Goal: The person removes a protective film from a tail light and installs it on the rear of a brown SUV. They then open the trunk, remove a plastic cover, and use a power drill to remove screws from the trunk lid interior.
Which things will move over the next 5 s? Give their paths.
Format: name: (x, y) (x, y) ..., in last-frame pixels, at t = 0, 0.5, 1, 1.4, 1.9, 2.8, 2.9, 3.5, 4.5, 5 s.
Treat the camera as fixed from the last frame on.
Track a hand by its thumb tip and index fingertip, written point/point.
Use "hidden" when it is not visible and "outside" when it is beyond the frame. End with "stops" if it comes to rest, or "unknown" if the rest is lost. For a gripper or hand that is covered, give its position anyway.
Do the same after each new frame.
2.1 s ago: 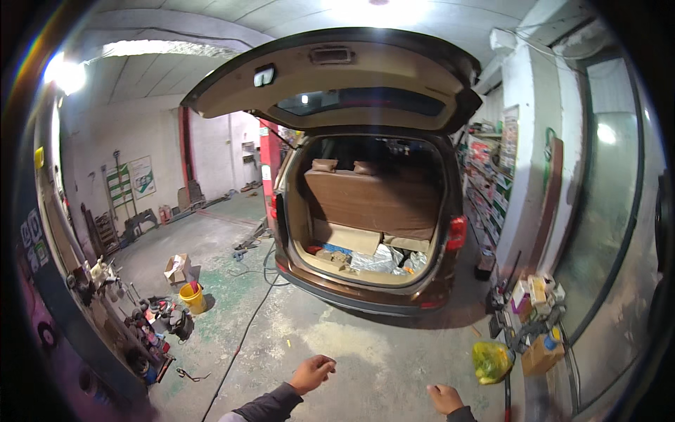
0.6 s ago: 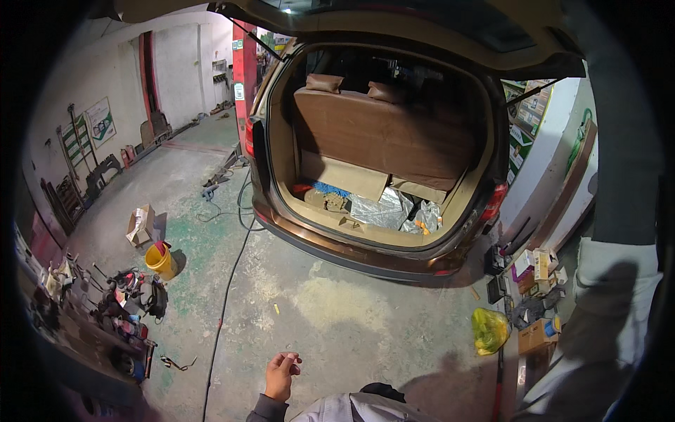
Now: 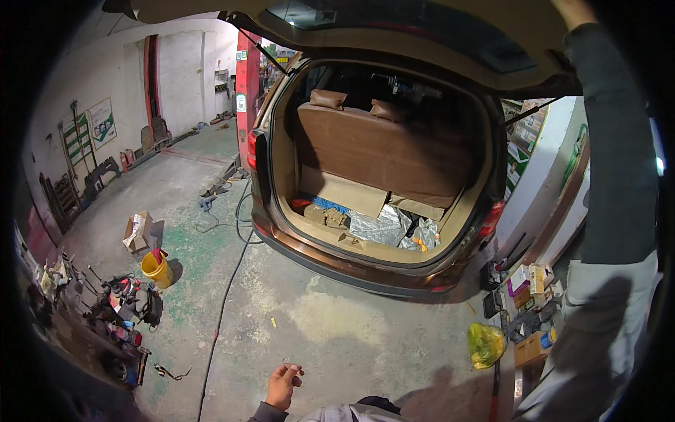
left hand: (294, 366)/(298, 369) (282, 364)/(290, 365) (280, 361)/(288, 361) (279, 366)/(287, 364) (283, 358)/(291, 358) (284, 352)/(292, 349) (283, 352)/(291, 349) (276, 356)/(283, 355) (275, 363)/(283, 361) (275, 363)/(284, 360)

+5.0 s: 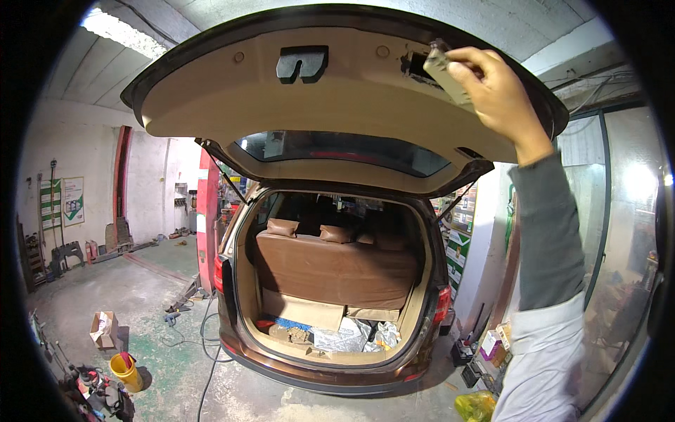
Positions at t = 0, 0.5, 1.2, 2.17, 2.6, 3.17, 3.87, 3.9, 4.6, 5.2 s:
beige plastic pull-handle insert: (449, 76) (453, 93) (442, 71) (436, 73) (436, 71) (429, 64) (428, 64) (429, 64) (435, 60) (436, 71)
left hand: outside outside outside (294, 318)/(292, 291) (400, 128)/(425, 82) (406, 116)/(424, 69) (405, 112)/(422, 65) (405, 112)/(422, 65) (401, 106)/(419, 67) (338, 176)/(351, 151)
right hand: (456, 68)/(452, 55) (473, 87)/(466, 87) (466, 64)/(452, 70) (446, 91)/(433, 93) (443, 82)/(425, 88) (430, 104)/(441, 62) (434, 106)/(440, 67) (433, 106)/(439, 67) (418, 87)/(423, 72) (412, 105)/(423, 82)

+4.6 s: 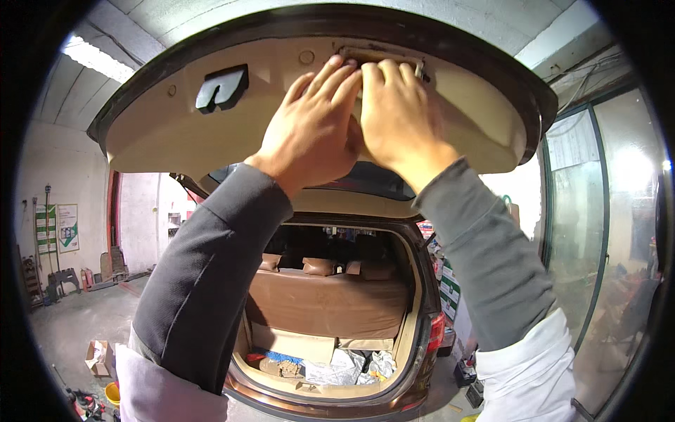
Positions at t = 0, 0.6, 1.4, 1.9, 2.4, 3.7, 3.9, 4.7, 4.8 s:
beige plastic pull-handle insert: (382, 60) (390, 75) (390, 74) (390, 73) (389, 73) hidden hidden hidden hidden
left hand: (345, 126)/(361, 72) (269, 222)/(279, 191) (273, 240)/(282, 217) (267, 243)/(275, 221) (270, 254)/(269, 231) outside outside (237, 368)/(242, 371) (240, 366)/(244, 368)
right hand: (365, 99)/(371, 79) (365, 122)/(374, 91) (363, 120)/(371, 89) (358, 119)/(368, 85) (353, 125)/(368, 85) outside outside (285, 388)/(291, 389) (284, 385)/(290, 386)

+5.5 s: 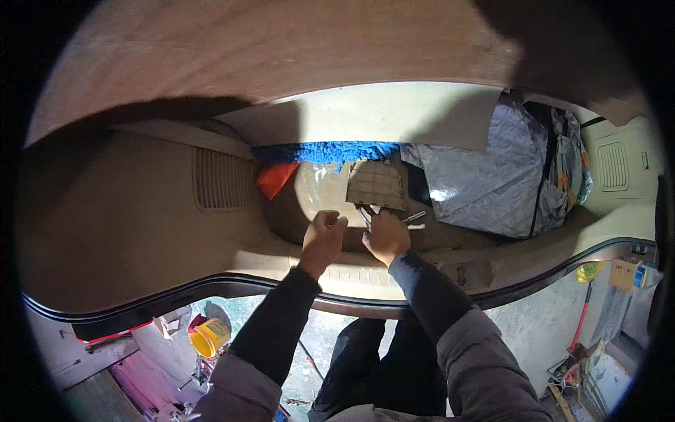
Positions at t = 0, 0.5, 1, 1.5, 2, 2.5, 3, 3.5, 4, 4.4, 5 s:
ratchet wrench with socket extension: (386, 219) (374, 234) (397, 249) (455, 259) (468, 266) (465, 275) (464, 300) (357, 410) outside outside (147, 410)
ribbed beige plastic cover: (377, 184) (375, 184) (319, 184) (325, 186) (325, 186) (325, 186) (325, 186) (325, 186) hidden hidden hidden
small metal nuts: hidden hidden (375, 203) (379, 201) (385, 199) (385, 198) (362, 225) hidden hidden hidden hidden
left hand: (343, 219)/(336, 218) (349, 187)/(341, 190) (299, 198)/(299, 206) (371, 215)/(365, 204) (375, 204)/(372, 200) (378, 203)/(377, 194) (347, 228)/(351, 221) (318, 342)/(347, 341) outside outside (154, 405)/(150, 402)
right hand: (367, 233)/(378, 227) (370, 242)/(378, 237) (400, 261)/(402, 251) (454, 269)/(455, 256) (460, 279)/(464, 266) (457, 285)/(461, 273) (458, 303)/(458, 293) (363, 406)/(354, 406) outside outside (147, 406)/(148, 405)

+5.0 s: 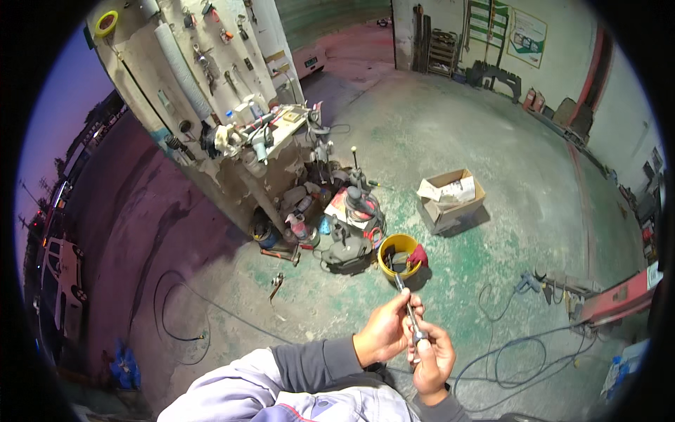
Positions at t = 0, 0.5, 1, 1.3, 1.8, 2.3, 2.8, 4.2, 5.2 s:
ratchet wrench with socket extension: (416, 326) (512, 209) (566, 168) (583, 154) (612, 155) (633, 175) (649, 202) hidden hidden
left hand: (403, 291)/(415, 303) (503, 194)/(509, 202) (562, 162)/(564, 167) (580, 152)/(581, 154) (610, 155)/(611, 157) (631, 173)/(632, 176) (649, 203)/(649, 204) unknown
right hand: (422, 342)/(420, 326) (520, 218)/(519, 208) (570, 172)/(573, 165) (587, 159)/(588, 154) (612, 156)/(614, 154) (634, 176)/(635, 174) (649, 201)/(651, 200) unknown

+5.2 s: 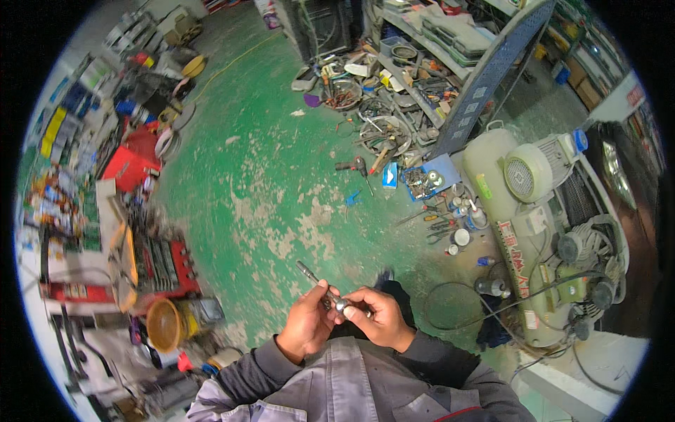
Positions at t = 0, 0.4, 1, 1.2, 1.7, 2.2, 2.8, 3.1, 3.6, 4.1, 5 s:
ratchet wrench with socket extension: (333, 298) (309, 172) (282, 198) (273, 185) (230, 110) (203, 30) (228, 8) (253, 0) outside outside outside
red and black cordless drill: (354, 166) (354, 166) (357, 171) (358, 175) (265, 64) (244, 17) (251, 10) (259, 6) outside outside outside
long metal screwdriver bit extension: (370, 187) (370, 187) (374, 195) (374, 197) (247, 92) (219, 22) (238, 11) (244, 8) (254, 3) outside (262, 2)
left hand: (321, 281)/(336, 294) (299, 167)/(308, 171) (282, 197)/(281, 197) (275, 183)/(273, 187) (233, 105)/(232, 110) (198, 23)/(208, 23) (228, 2)/(233, 2) outside outside outside outside
right hand: (347, 311)/(344, 305) (319, 176)/(319, 171) (353, 174)/(350, 181) (351, 176)/(352, 181) (271, 64)/(262, 77) (244, 18)/(240, 24) (246, 17)/(247, 17) (252, 13)/(256, 12) (266, 1)/(270, 5) (244, 2)/outside outside

